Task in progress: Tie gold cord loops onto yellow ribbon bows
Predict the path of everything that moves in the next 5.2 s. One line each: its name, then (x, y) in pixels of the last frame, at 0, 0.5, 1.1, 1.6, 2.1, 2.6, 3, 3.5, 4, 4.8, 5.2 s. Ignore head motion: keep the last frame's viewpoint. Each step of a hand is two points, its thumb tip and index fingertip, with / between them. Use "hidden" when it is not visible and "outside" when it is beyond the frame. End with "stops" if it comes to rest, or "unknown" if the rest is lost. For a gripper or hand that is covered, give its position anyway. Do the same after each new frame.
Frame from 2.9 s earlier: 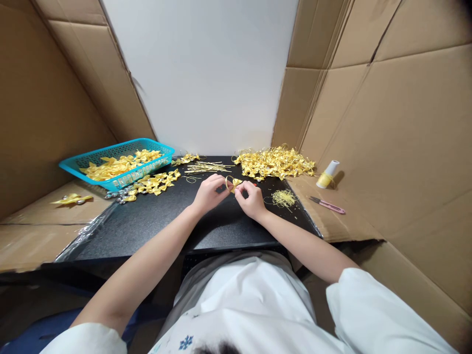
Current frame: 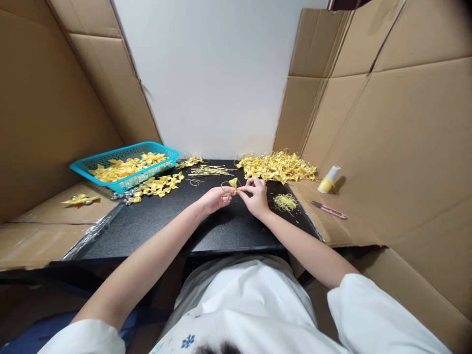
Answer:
yellow ribbon bow: (233, 184) (237, 188) (234, 189) (234, 190) (236, 190) (234, 192) (233, 193) (236, 195) (234, 195) (235, 202) (239, 207)
gold cord: (227, 187) (243, 192) (234, 197) (239, 197) (249, 181) (244, 192) (244, 191) (243, 189) (244, 187) (246, 186) (237, 189)
left hand: (235, 192)/(234, 191) (237, 194)/(234, 194) (235, 192)/(231, 194) (234, 194)/(232, 196) (234, 196)/(231, 197) (235, 196)/(229, 198) (234, 197)/(230, 199) (244, 197)/(235, 190) (235, 191)/(235, 189) (243, 192)/(239, 200) (238, 182)/(235, 190)
right hand: (237, 190)/(236, 192) (244, 182)/(244, 189) (235, 191)/(235, 190) (238, 187)/(237, 189) (267, 166)/(265, 171) (250, 174)/(252, 172) (250, 173)/(255, 173) (243, 178)/(244, 172) (252, 174)/(255, 171) (255, 171)/(259, 171) (241, 182)/(243, 181)

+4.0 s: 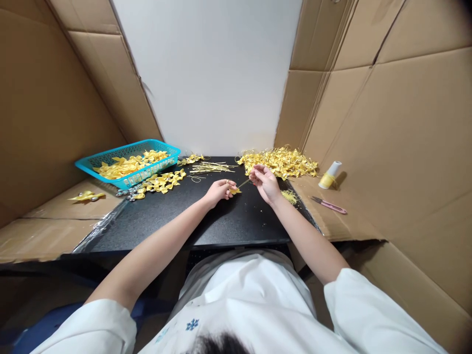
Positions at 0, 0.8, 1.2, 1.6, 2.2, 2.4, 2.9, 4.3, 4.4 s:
yellow ribbon bow: (235, 191) (236, 198) (240, 202) (235, 191) (241, 199) (240, 199) (239, 198) (234, 196) (235, 196)
gold cord: (244, 183) (247, 182) (238, 184) (235, 185) (237, 197) (237, 194) (239, 191) (236, 187) (237, 185)
left hand: (235, 187)/(236, 185) (243, 187)/(240, 195) (238, 178)/(236, 186) (235, 178)/(234, 176) (244, 188)/(238, 181) (242, 186)/(236, 181) (241, 192)/(235, 185) (238, 186)/(235, 182) (238, 186)/(235, 183)
right hand: (253, 170)/(256, 167) (256, 167)/(259, 167) (242, 178)/(244, 177) (236, 188)/(238, 185) (239, 183)/(239, 181) (242, 182)/(242, 184) (239, 190)/(241, 192) (236, 189)/(235, 188) (236, 188)/(237, 188)

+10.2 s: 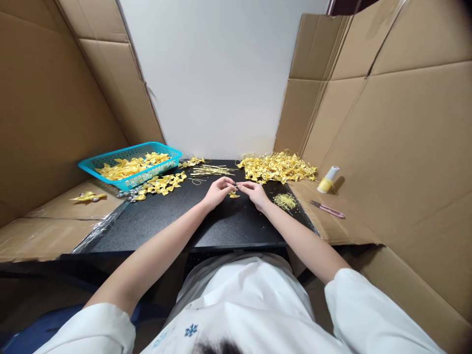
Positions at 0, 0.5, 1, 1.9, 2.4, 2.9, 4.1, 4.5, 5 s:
left hand: (235, 187)/(233, 184) (237, 189)/(238, 187) (234, 189)/(234, 192) (237, 189)/(234, 190) (240, 191)/(237, 191) stops

